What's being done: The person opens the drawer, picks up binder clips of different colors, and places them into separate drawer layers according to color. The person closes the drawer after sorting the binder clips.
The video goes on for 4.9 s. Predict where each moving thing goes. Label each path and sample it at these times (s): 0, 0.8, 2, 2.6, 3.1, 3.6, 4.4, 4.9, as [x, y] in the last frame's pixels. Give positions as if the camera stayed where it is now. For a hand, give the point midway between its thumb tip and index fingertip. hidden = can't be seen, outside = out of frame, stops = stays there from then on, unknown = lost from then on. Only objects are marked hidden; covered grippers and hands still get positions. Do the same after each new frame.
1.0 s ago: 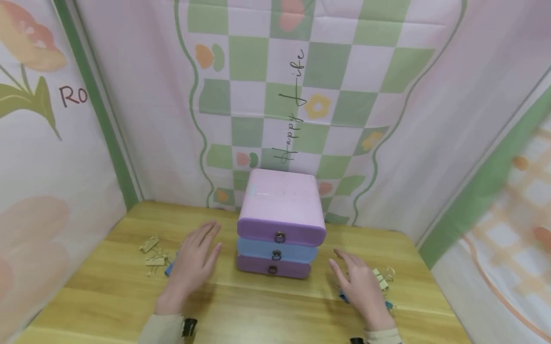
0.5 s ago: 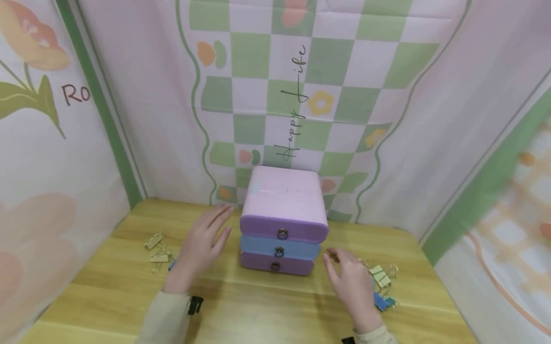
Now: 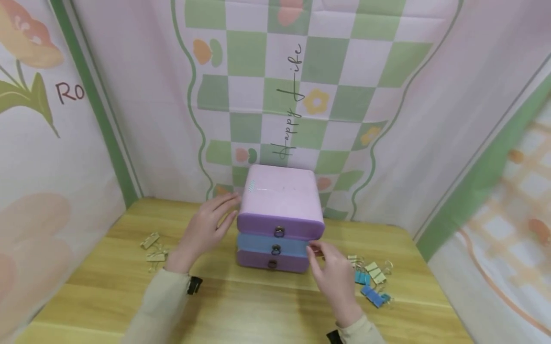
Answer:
left hand: [250, 207] [260, 208] stops
right hand: [320, 246] [299, 238] [291, 236] [291, 238] [289, 238] [290, 240] [290, 247] [289, 253]

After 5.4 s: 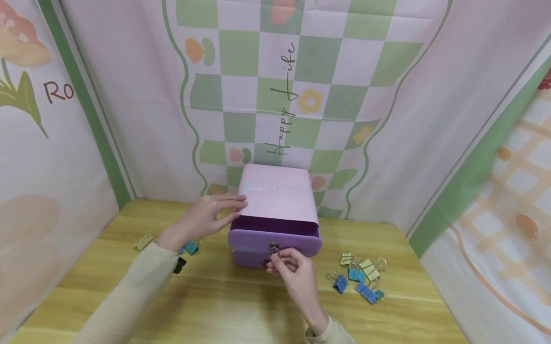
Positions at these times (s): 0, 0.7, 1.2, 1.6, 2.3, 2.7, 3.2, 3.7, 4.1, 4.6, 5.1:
right hand: [284, 257] [284, 262] [283, 266] [283, 267] [283, 264] [284, 267] [288, 275] [304, 276] [325, 267] [349, 267] [371, 271]

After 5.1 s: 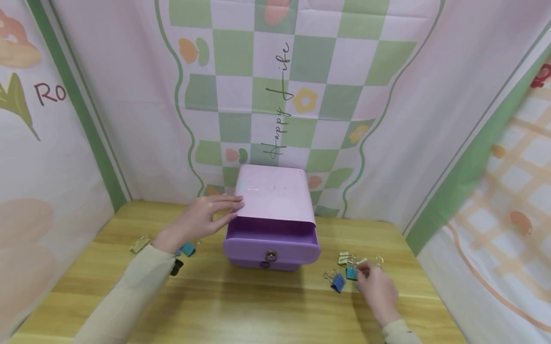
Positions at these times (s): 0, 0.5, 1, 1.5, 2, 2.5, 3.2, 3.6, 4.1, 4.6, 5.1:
small teal binder clip: [377, 293] [377, 293] [377, 293] [377, 293] [381, 296] [380, 298] [383, 284] [382, 274] [371, 259] [361, 245] [350, 235]
right hand: [368, 269] [386, 272] [399, 279] [394, 287] [395, 294] [396, 296] [398, 283] [398, 273] [386, 256] [377, 243] [366, 234]

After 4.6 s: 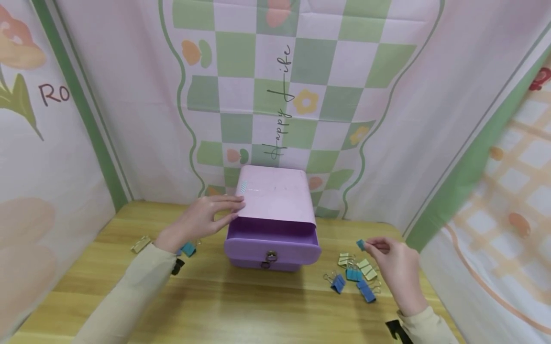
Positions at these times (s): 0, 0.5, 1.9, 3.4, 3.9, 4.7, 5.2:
small teal binder clip: [361, 245] [350, 236] [302, 223] [288, 231] [283, 234] [279, 237] [278, 237]
right hand: [377, 244] [366, 235] [317, 220] [297, 225] [290, 229] stops

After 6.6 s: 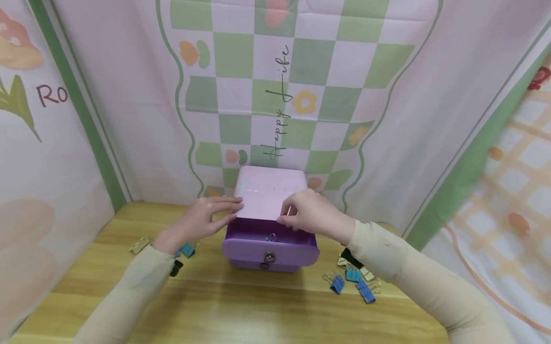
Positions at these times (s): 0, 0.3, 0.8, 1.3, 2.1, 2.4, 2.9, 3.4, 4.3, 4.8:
right hand: [291, 222] [305, 219] [323, 210] [337, 215] [351, 233] [356, 239] [365, 248] [369, 258] [366, 266] [367, 265]

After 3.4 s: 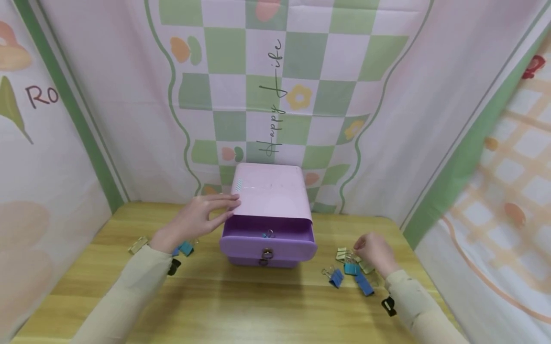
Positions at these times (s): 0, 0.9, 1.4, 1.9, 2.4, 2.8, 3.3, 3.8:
large teal binder clip: [351, 269] [351, 269] [351, 269] [351, 261] [355, 255] [356, 249] [355, 240] [352, 233]
right hand: [367, 253] [364, 260] [365, 259] [370, 255] [374, 249] [375, 242] [373, 232] [369, 226]

